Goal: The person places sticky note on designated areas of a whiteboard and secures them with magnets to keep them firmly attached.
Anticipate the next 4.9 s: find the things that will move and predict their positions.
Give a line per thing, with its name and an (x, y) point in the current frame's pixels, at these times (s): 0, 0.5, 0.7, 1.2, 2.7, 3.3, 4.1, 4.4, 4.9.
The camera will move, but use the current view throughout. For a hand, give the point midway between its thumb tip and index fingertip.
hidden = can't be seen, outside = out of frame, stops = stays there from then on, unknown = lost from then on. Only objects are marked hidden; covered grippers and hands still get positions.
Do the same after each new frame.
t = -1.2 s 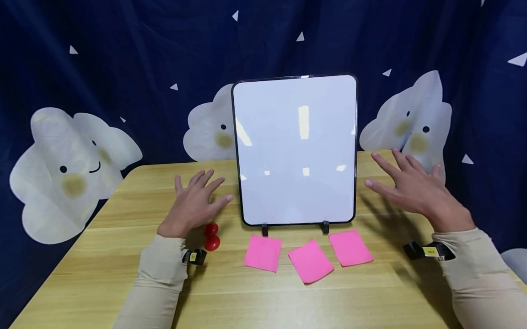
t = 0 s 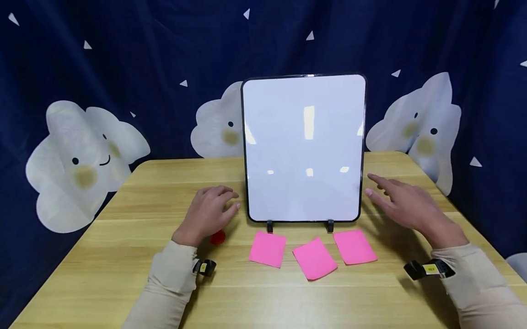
pink sticky note: (355, 247) (355, 247) (355, 247) (355, 247) (355, 247) (353, 238) (356, 233) (359, 235) (361, 236)
left hand: (236, 202) (236, 210) (237, 212) (229, 214) (217, 224) (218, 229) (219, 232) stops
right hand: (368, 183) (367, 197) (366, 203) (364, 214) (359, 233) (360, 229) (360, 226) (364, 230) (366, 231)

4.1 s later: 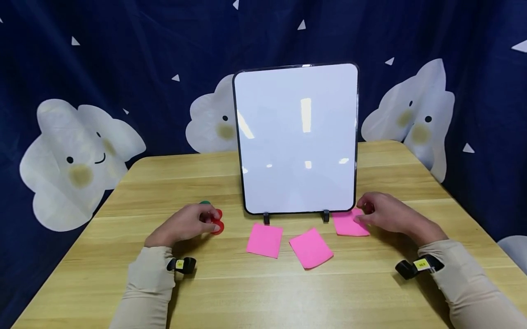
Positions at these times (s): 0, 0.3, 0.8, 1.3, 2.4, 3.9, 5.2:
pink sticky note: (351, 222) (354, 224) (356, 224) (358, 228) (354, 231) (345, 210) (344, 186)
round red magnet: (217, 227) (217, 226) (217, 226) (216, 224) (216, 222) (222, 215) (222, 215)
left hand: (216, 226) (218, 226) (217, 229) (217, 228) (217, 225) (223, 216) (222, 214)
right hand: (356, 215) (359, 219) (361, 219) (362, 219) (358, 223) (350, 203) (350, 179)

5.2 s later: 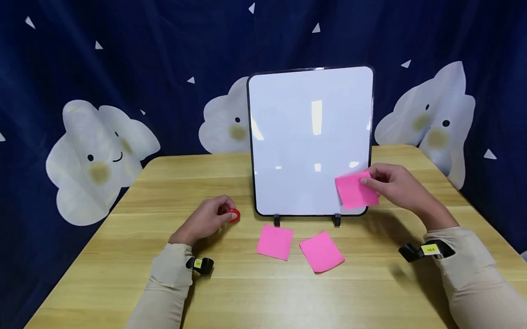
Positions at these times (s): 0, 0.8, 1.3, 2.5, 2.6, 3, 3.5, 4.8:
pink sticky note: (357, 190) (357, 169) (358, 167) (354, 167) stops
round red magnet: (233, 216) (234, 211) (235, 205) (244, 193) (245, 191) (254, 184) (268, 178) (328, 162)
left hand: (233, 215) (234, 211) (233, 206) (241, 193) (242, 191) (251, 185) (265, 178) (325, 161)
right hand: (363, 183) (365, 161) stops

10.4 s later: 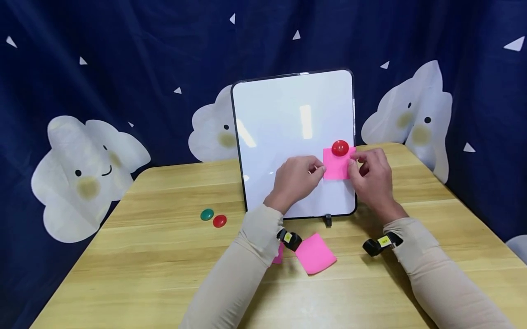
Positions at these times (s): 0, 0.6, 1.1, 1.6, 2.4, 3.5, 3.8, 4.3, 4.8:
left hand: (323, 170) (298, 188) (288, 197) (272, 210) (237, 200) (223, 205) (220, 208) (220, 214) (222, 222)
right hand: (352, 160) (349, 162) (336, 174) (312, 204) (308, 232) (318, 245) (318, 243) (316, 239) (312, 233)

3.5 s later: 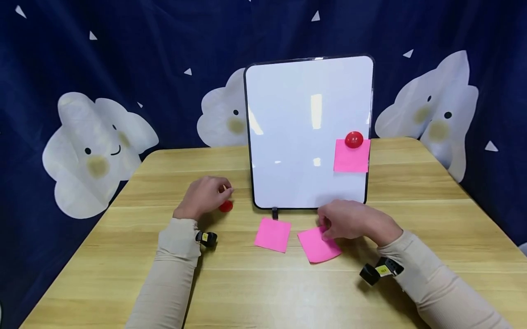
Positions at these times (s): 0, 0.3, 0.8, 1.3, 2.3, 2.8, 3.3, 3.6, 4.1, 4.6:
pink sticky note: (319, 244) (318, 242) (317, 241) (315, 236) (313, 229) (311, 224) (309, 219) (308, 216) (306, 210) (306, 205)
round red magnet: (226, 206) (226, 206) (226, 206) (227, 204) (229, 203) (230, 202) (230, 202) (230, 202) (231, 201) (232, 196)
left hand: (230, 191) (226, 194) (227, 200) (229, 208) (230, 207) (231, 206) (232, 206) (232, 206) (233, 205) (234, 198)
right hand: (324, 236) (323, 235) (322, 231) (319, 225) (313, 217) (310, 212) (309, 209) (309, 209) (308, 204) (309, 199)

